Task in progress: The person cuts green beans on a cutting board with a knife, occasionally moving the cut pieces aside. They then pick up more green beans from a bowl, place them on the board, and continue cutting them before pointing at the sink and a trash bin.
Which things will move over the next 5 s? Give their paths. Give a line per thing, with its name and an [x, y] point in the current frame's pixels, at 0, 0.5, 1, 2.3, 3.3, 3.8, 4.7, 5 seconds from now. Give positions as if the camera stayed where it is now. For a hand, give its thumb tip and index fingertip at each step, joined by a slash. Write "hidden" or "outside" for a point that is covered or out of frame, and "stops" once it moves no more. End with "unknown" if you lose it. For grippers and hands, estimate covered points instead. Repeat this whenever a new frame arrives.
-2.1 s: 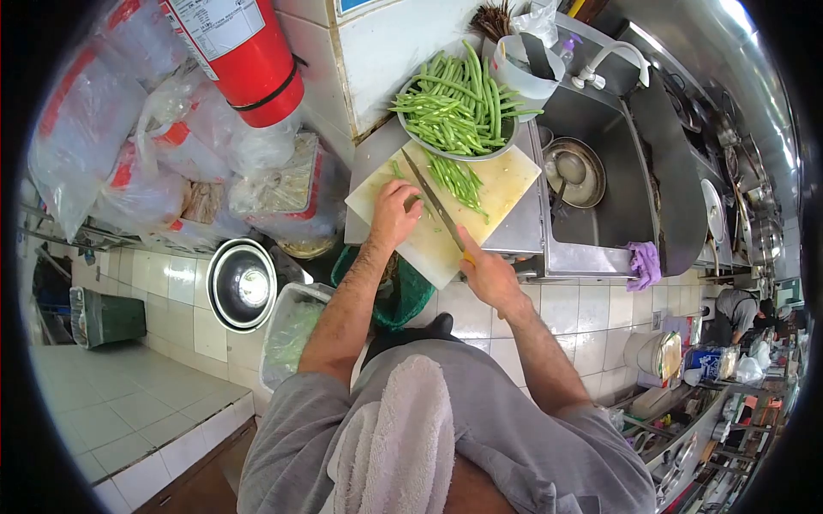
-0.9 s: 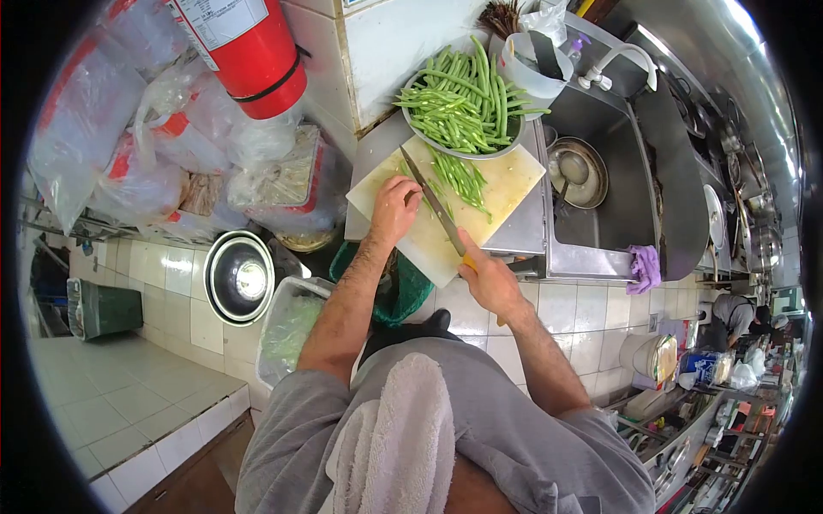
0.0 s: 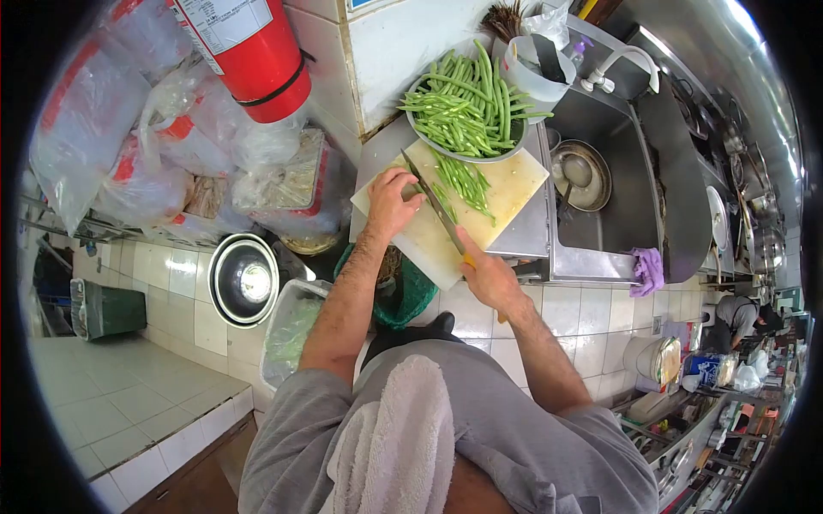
long knife with yellow handle: [449, 227] [458, 242] [453, 229] [450, 230] [449, 229] [442, 222] [452, 234] [468, 220]
left hand: [420, 196]/[414, 177] [419, 189]/[411, 171] [423, 196]/[418, 180] [419, 194]/[415, 180] [418, 189]/[417, 180] [416, 187]/[414, 176] [419, 200]/[420, 189] [422, 204]/[423, 196]
right hand: [465, 268]/[463, 226] [472, 282]/[474, 239] [464, 268]/[468, 226] [463, 267]/[465, 226] [460, 270]/[463, 227] [455, 259]/[457, 217] [467, 276]/[466, 234] [483, 266]/[479, 226]

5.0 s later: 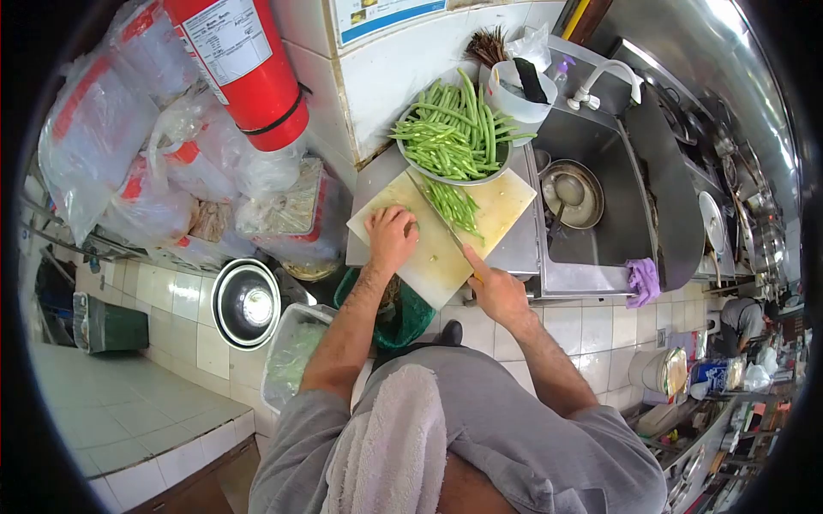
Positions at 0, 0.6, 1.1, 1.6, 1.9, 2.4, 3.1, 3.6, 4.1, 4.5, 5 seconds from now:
long knife with yellow handle: [457, 240] [491, 238] [534, 253] [515, 276] [465, 263] [458, 261] [461, 265] [453, 266] [449, 272] [444, 268] [451, 274]
green bean: hidden hidden hidden hidden [472, 71] [422, 250] [422, 268] stops
left hand: [414, 227]/[415, 219] [490, 245]/[488, 226] [466, 145]/[467, 137] [456, 112]/[462, 109] [469, 77]/[474, 68] [410, 249]/[428, 244] [423, 241]/[414, 224] [418, 239]/[415, 219] stops
right hand: [473, 283]/[468, 245] [517, 266]/[512, 237] [561, 283]/[556, 255] [541, 298]/[531, 272] [493, 289]/[481, 265] [477, 290]/[473, 260] [479, 305]/[477, 268] [469, 306]/[466, 266] [464, 318]/[463, 278] [461, 317]/[460, 278] [470, 319]/[465, 282]

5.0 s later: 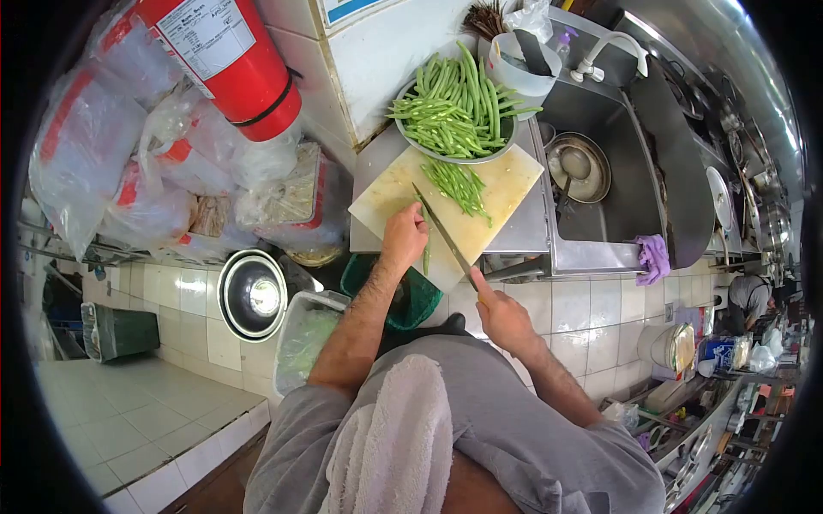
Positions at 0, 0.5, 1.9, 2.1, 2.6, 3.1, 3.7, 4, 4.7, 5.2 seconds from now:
long knife with yellow handle: [459, 257] [450, 249] [451, 256] [433, 230] [452, 248] [457, 257] [446, 242] [462, 256] [435, 231] [454, 248]
left hand: [420, 222]/[419, 204] [423, 220]/[419, 201] [421, 221]/[420, 213] [419, 219]/[418, 212] [431, 235]/[429, 228] [428, 221]/[428, 213] [428, 220]/[426, 214] [429, 227]/[427, 221] [430, 229]/[429, 224] [426, 222]/[423, 213]
right hand: [480, 302]/[474, 264] [469, 301]/[466, 261] [475, 308]/[468, 268] [453, 276]/[446, 233] [467, 291]/[465, 252] [479, 311]/[477, 271] [465, 286]/[463, 247] [479, 300]/[478, 261] [459, 282]/[454, 242] [471, 291]/[470, 252]

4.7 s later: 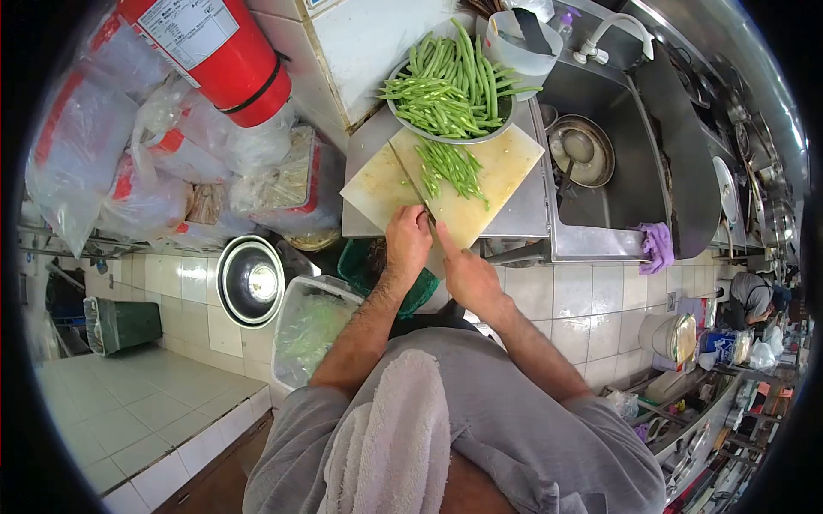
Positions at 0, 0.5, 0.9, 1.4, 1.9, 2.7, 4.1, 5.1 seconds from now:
long knife with yellow handle: [428, 215] [449, 232] [454, 247] [433, 222] [456, 249] [452, 243] [488, 271] [458, 231]
left hand: [423, 213]/[422, 207] [419, 204]/[416, 196] [417, 206]/[417, 199] [416, 203]/[416, 198] [422, 215]/[421, 207] [419, 205]/[419, 201] [473, 63]/[456, 56] [426, 207]/[416, 197]
right hand: [454, 268]/[448, 225] [467, 277]/[465, 236] [475, 301]/[474, 260] [453, 271]/[450, 228] [477, 298]/[474, 256] [471, 291]/[470, 249] [505, 300]/[496, 261] [477, 271]/[474, 229]

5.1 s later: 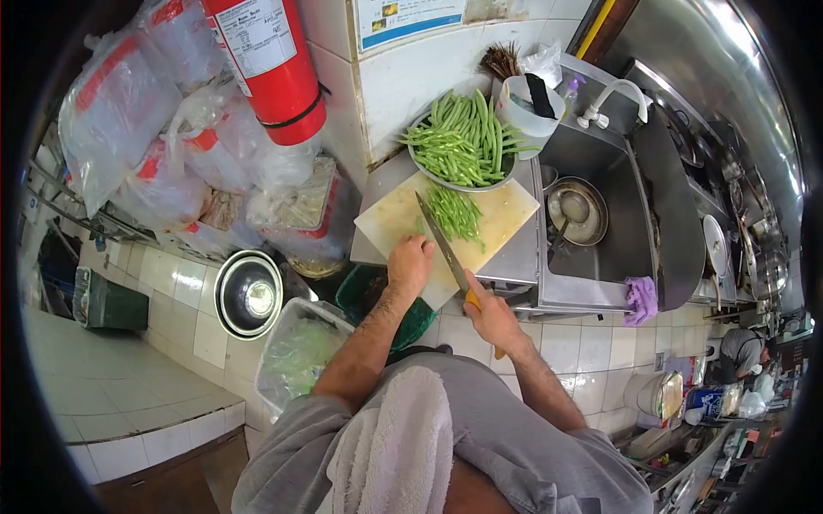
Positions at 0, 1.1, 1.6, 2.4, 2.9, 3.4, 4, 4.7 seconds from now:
long knife with yellow handle: [455, 267] [431, 248] [448, 268] [450, 283] [449, 278] [435, 256] [452, 268] [429, 245]
green bean: [424, 243] [428, 271] [428, 272] [430, 272] [429, 273] [430, 272] [428, 247] [429, 257]
right hand: [468, 305]/[470, 267] [443, 279]/[443, 241] [463, 317]/[464, 279] [467, 327]/[466, 289] [466, 328]/[467, 290] [451, 295]/[447, 260] [467, 314]/[469, 277] [449, 288]/[447, 250]

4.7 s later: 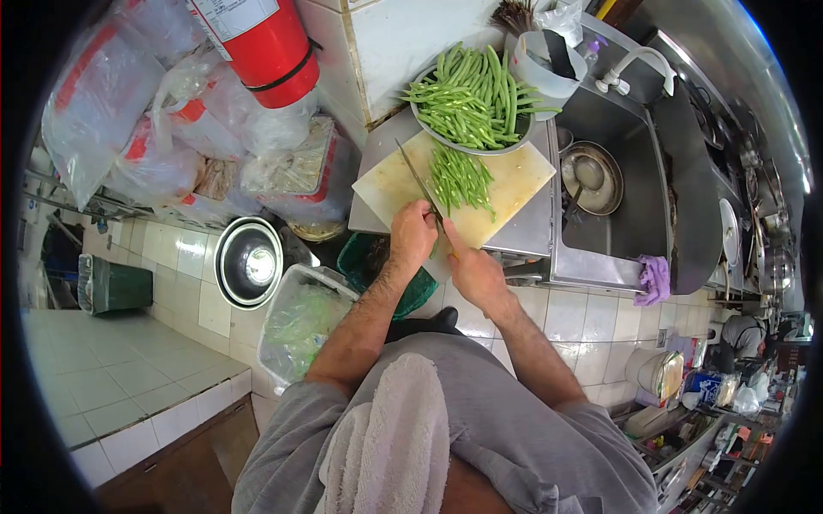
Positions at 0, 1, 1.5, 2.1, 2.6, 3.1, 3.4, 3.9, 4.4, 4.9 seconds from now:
long knife with yellow handle: [435, 213] [463, 255] [443, 217] [462, 237] [460, 253] [465, 265] [463, 240] [466, 265] [462, 255] [466, 247]
right hand: [456, 260]/[454, 219] [475, 310]/[481, 271] [456, 255]/[457, 216] [476, 290]/[481, 248] [475, 311]/[479, 269] [481, 318]/[485, 277] [475, 290]/[482, 250] [484, 320]/[486, 279] [479, 309]/[481, 268] [476, 300]/[483, 259]

